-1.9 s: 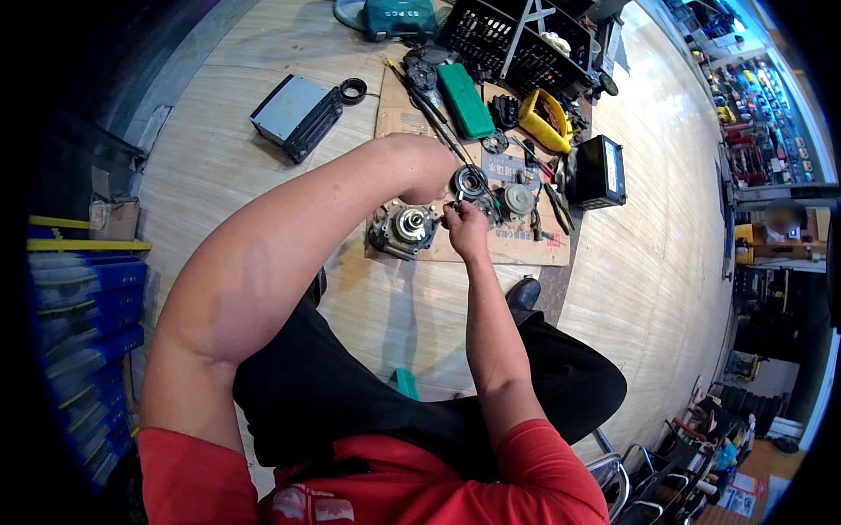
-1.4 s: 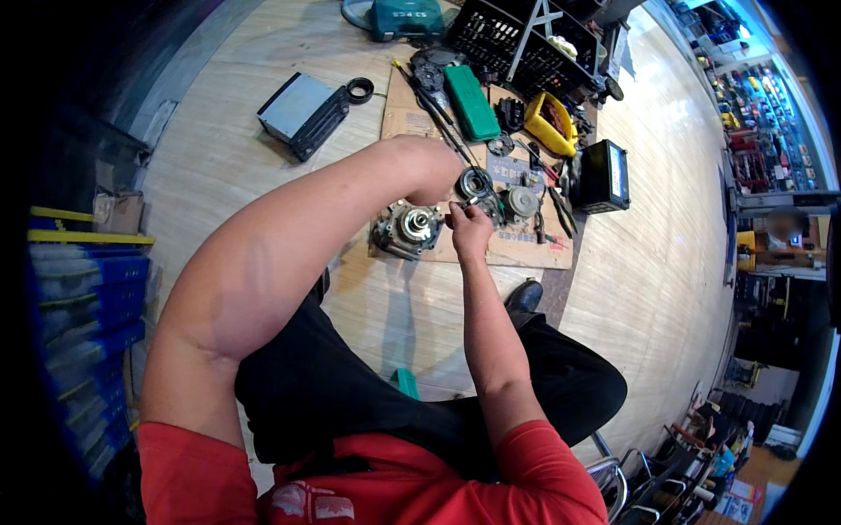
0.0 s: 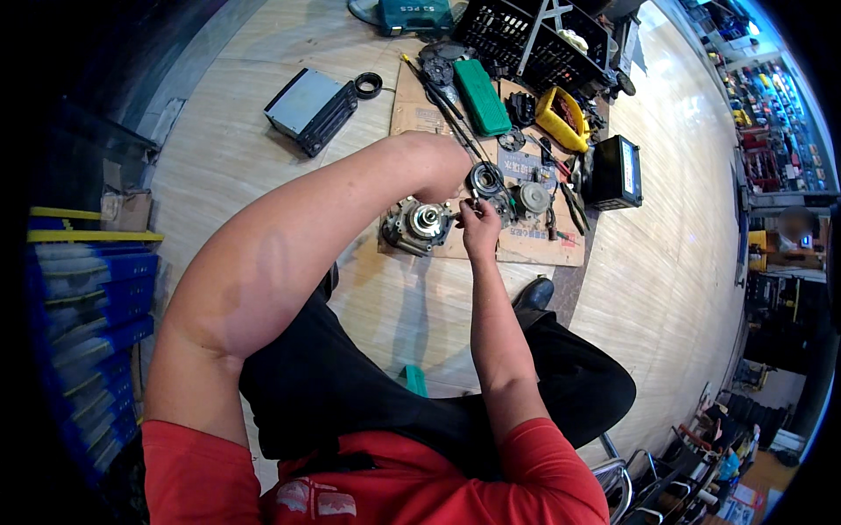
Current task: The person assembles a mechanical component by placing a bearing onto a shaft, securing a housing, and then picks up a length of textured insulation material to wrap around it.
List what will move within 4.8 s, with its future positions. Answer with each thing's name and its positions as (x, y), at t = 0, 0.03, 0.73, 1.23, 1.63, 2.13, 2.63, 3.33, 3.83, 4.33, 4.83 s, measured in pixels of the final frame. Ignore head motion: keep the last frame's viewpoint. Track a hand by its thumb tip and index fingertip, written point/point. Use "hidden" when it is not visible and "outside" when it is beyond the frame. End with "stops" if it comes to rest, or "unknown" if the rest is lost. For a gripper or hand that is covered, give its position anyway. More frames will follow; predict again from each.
small metal socket wrench: (473, 206) (473, 205) (470, 207) (469, 214) (475, 201) (463, 209) stops
right hand: (461, 203)/(465, 202) (461, 203)/(464, 202) (462, 205)/(462, 205) (463, 205)/(460, 203) (472, 201)/(469, 206) (450, 215)/(460, 215) (446, 217)/(456, 219) stops

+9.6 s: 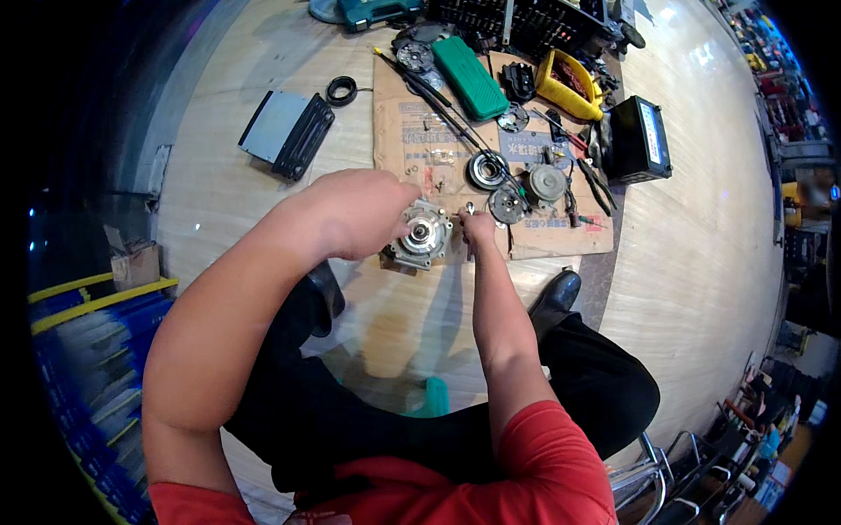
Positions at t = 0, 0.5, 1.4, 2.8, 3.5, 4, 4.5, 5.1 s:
small metal socket wrench: (469, 210) (465, 197) (458, 198) (455, 189) (453, 200) (442, 189) stops
left hand: (395, 233)/(406, 200) (401, 227)/(411, 194) (407, 223)/(404, 199) (405, 229)/(401, 205) (403, 227)/(403, 206) (399, 233)/(400, 206) (408, 232)/(414, 202) (418, 237)/(426, 202)
right hand: (459, 211)/(462, 220) (465, 187)/(461, 197) (453, 194)/(452, 196) (447, 187)/(443, 196) (439, 199)/(441, 196) (436, 199)/(439, 200) (434, 194)/(440, 189) (431, 199)/(434, 195)

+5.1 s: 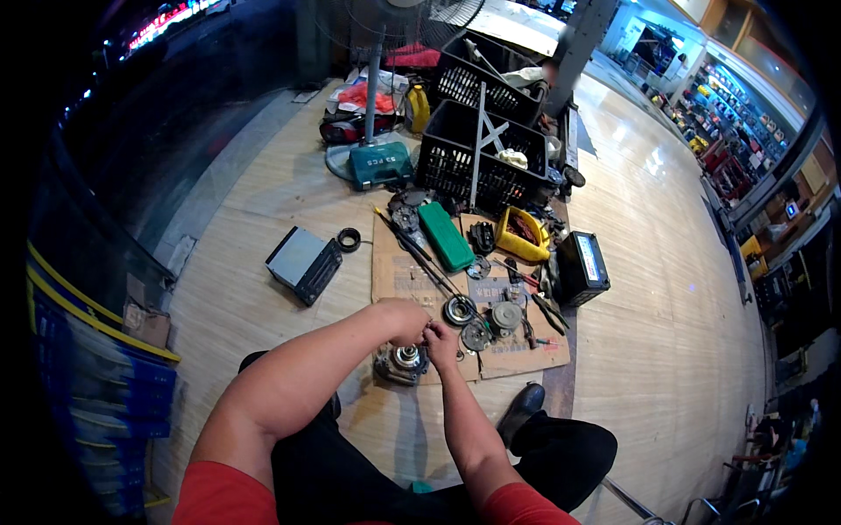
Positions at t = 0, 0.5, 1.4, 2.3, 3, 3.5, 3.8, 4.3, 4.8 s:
small metal socket wrench: (430, 325) (432, 329) (449, 318) (431, 329) stops
left hand: (416, 343)/(421, 322) (407, 340)/(415, 320) (409, 340)/(409, 325) (400, 338)/(395, 325) stops
right hand: (423, 328)/(425, 326) (421, 327)/(423, 328) (441, 320)/(444, 327) (426, 338)/(431, 336) (421, 333)/(432, 334) (420, 335)/(432, 336) (420, 336)/(434, 336) (421, 337)/(432, 336) (427, 331)/(435, 336)

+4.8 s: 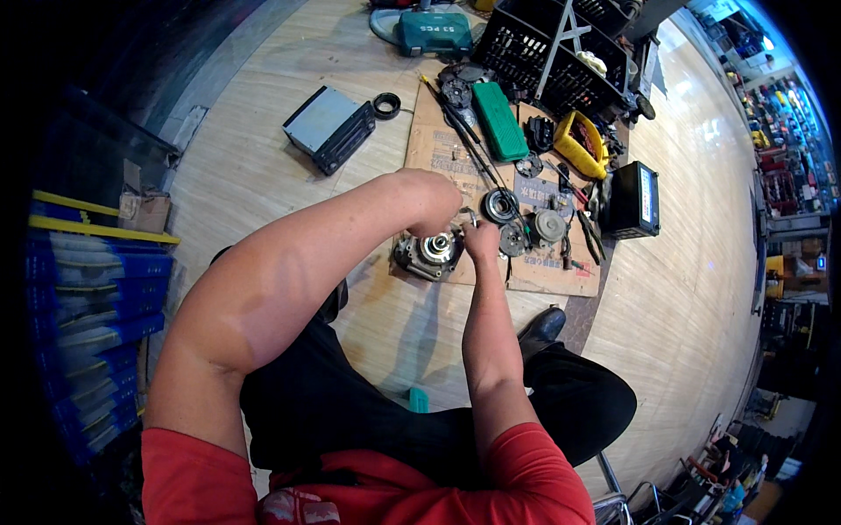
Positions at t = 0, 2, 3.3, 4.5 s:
small metal socket wrench: (472, 220) hidden hidden (444, 202)
right hand: (464, 223)/(471, 230) (445, 200)/(453, 204) (435, 211)/(432, 205) (436, 204)/(437, 196)

